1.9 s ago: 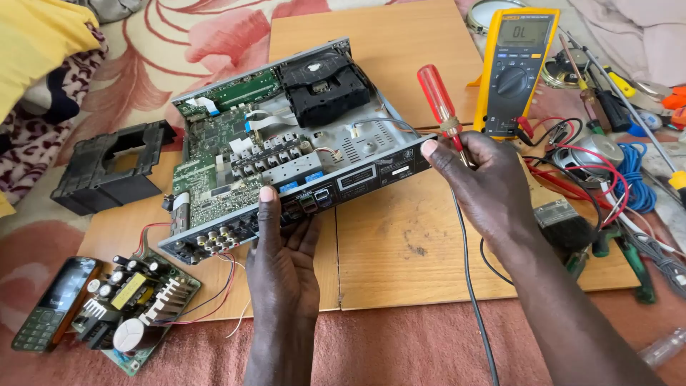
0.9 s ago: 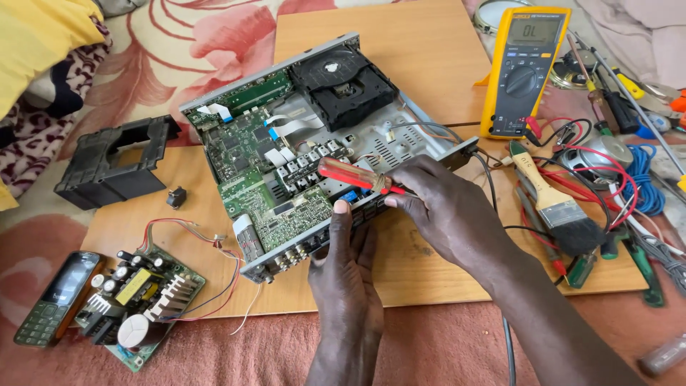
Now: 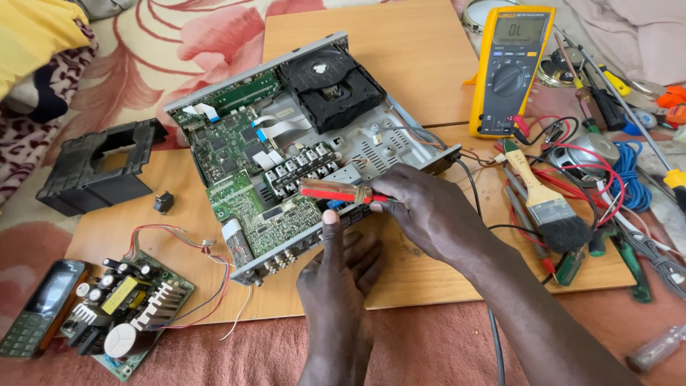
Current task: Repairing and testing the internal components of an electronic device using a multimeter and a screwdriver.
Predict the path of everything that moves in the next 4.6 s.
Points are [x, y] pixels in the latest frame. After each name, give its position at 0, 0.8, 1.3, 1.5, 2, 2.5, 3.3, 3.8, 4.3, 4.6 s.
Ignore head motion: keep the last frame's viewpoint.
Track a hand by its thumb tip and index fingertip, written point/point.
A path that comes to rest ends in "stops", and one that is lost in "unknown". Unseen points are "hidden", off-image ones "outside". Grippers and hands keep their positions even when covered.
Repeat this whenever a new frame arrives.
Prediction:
red-handled screwdriver: [366, 195] [364, 194] [377, 189] stops
small black switch: [164, 203] [164, 203] [164, 203] [164, 203] [164, 203] [181, 203] [184, 199] [186, 197] [191, 202] [191, 203]
left hand: [334, 223]/[344, 233] [232, 249]/[228, 244] [244, 243]/[231, 245] [158, 224]/[163, 222] [174, 211]/[150, 187] [189, 217]/[160, 195] [179, 202]/[184, 200] [188, 206]/[180, 188] [193, 211]/[189, 187] [184, 198]/[190, 196]

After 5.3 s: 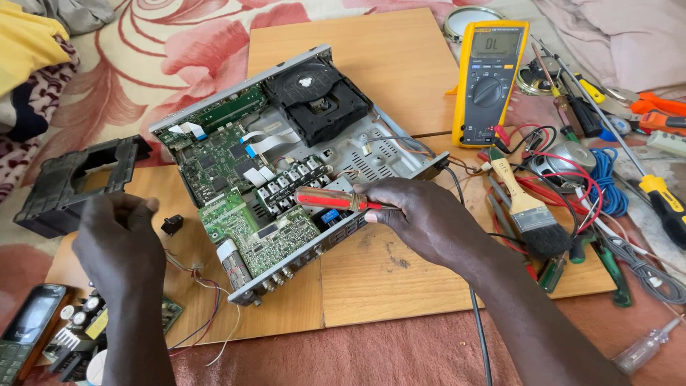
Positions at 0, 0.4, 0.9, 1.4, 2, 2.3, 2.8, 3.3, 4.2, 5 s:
red-handled screwdriver: [359, 203] [361, 199] [372, 185] [477, 163] [474, 180] [456, 186] [447, 188] [449, 188] [445, 190] [459, 183]
small black switch: [173, 225] [173, 225] [173, 225] [173, 225] [173, 225] [173, 225] [173, 225] [176, 224] [179, 222] [187, 212]
left hand: [149, 201]/[142, 210] [277, 211]/[268, 209] [363, 238]/[371, 232] [363, 238]/[368, 228] [184, 201]/[176, 193] [133, 233]/[127, 222] [150, 221]/[164, 209] [174, 225]/[170, 220] [163, 227]/[168, 223] [201, 215]/[210, 206]
right hand: [370, 214]/[356, 196] [366, 215]/[359, 199] [371, 205]/[365, 191] [492, 131]/[463, 137] [483, 150]/[458, 161] [460, 156]/[438, 168] [450, 160]/[432, 170] [451, 159]/[432, 170] [448, 160]/[427, 172] [472, 155]/[460, 169]

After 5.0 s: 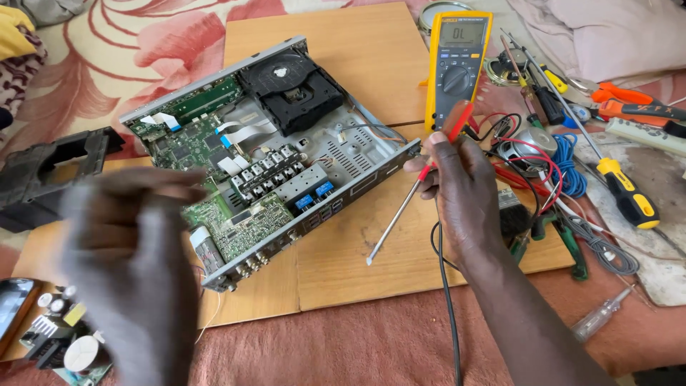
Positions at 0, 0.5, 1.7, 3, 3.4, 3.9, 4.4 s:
red-handled screwdriver: [428, 166] [474, 191] [433, 270] [428, 272] stops
left hand: [170, 196]/[178, 186] [363, 243]/[353, 232] [321, 228]/[324, 229] [321, 207]/[345, 215] [324, 217]/[315, 203] [314, 206]/[318, 208] [320, 208]/[319, 205]
right hand: [439, 138]/[428, 152] [498, 170]/[481, 172] [443, 277]/[427, 264] [429, 283]/[421, 263] [429, 283]/[421, 265] [430, 283]/[422, 265] [424, 281]/[418, 263]

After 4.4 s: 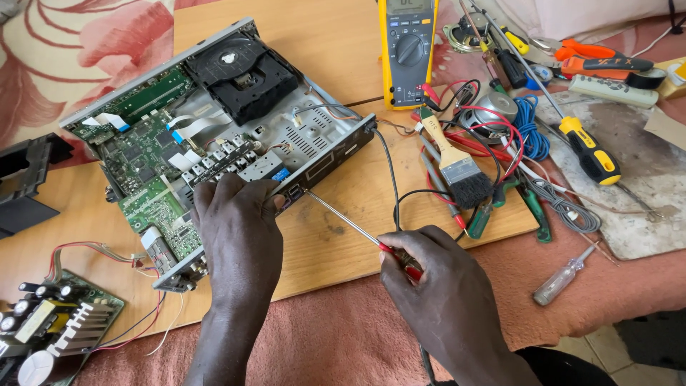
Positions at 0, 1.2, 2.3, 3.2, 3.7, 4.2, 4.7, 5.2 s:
red-handled screwdriver: [387, 249] [377, 258] [367, 250] [367, 246] [370, 252] stops
right hand: [386, 258]/[380, 242] [382, 243]/[374, 269] [373, 249]/[376, 267] [374, 246]/[374, 268] [376, 242]/[376, 266] [363, 255]/[370, 260] [378, 240]/[370, 271] [358, 259]/[368, 256]

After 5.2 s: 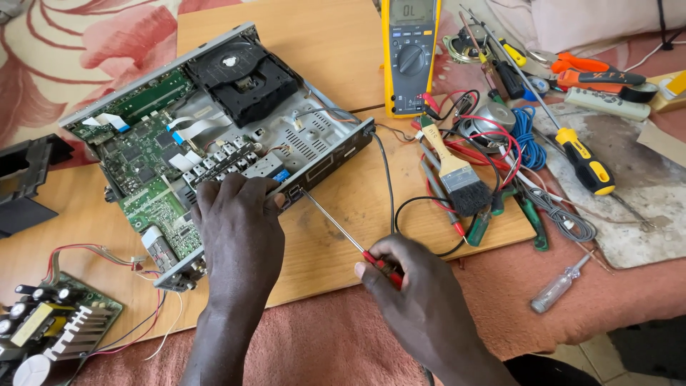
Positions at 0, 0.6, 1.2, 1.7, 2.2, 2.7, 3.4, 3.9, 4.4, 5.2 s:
open DVD player chassis: [208, 148] [208, 148] [206, 148] [210, 148] [210, 148] [212, 149] [213, 149] [213, 147] [212, 139] [248, 165]
red-handled screwdriver: [371, 257] [365, 264] [354, 273] [358, 211] [341, 204] [340, 192] [348, 183] [342, 185] [356, 174] [378, 158]
power supply board with wires: [44, 331] [44, 331] [44, 331] [44, 331] [44, 331] [44, 331] [44, 331] [44, 331] [44, 331] [54, 322]
left hand: [270, 199]/[270, 196] [274, 196]/[274, 192] [277, 192]/[276, 189] [84, 195]/[97, 198] [105, 202]/[121, 197] [128, 208]/[123, 194] [129, 207]/[120, 198] [93, 204]/[134, 223] [96, 179]/[140, 215] [226, 250]/[230, 250]
right hand: [359, 265]/[369, 262] [376, 248]/[348, 272] [353, 263]/[340, 292] [342, 222]/[343, 220] [314, 205]/[314, 180] [328, 190]/[323, 163] [337, 181]/[338, 152] [325, 192]/[342, 139] [333, 183]/[356, 130] [346, 166]/[377, 119]

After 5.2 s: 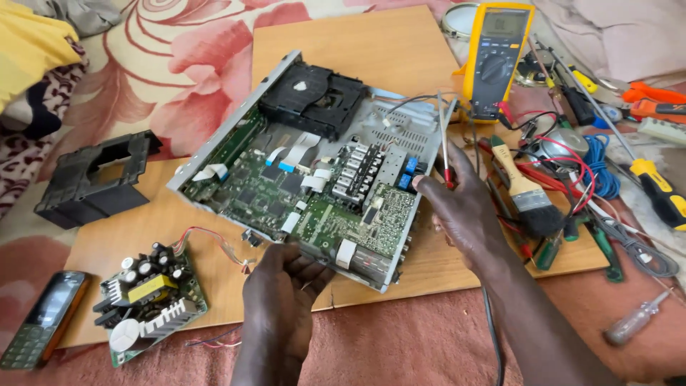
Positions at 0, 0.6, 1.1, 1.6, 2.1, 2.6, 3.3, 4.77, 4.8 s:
red-handled screwdriver: [448, 175] [446, 172] [446, 174] [432, 158] [436, 173] [422, 173] stops
small black switch: [252, 237] [252, 237] [252, 237] [252, 237] [252, 237] [252, 241] [254, 268] [243, 280] [243, 280]
power supply board with wires: [152, 299] [139, 296] stops
left hand: [294, 250]/[298, 250] [294, 239]/[317, 262] [311, 235]/[316, 252] [312, 236]/[308, 260] [173, 230]/[167, 228] [258, 256]/[239, 237] [259, 283]/[252, 269] [242, 293]/[244, 279] [241, 293]/[244, 280]
right hand: [419, 180]/[446, 137] [418, 176]/[442, 138] [418, 172]/[428, 153] [429, 164]/[429, 130] [423, 174]/[427, 165] [415, 178]/[420, 165] stops

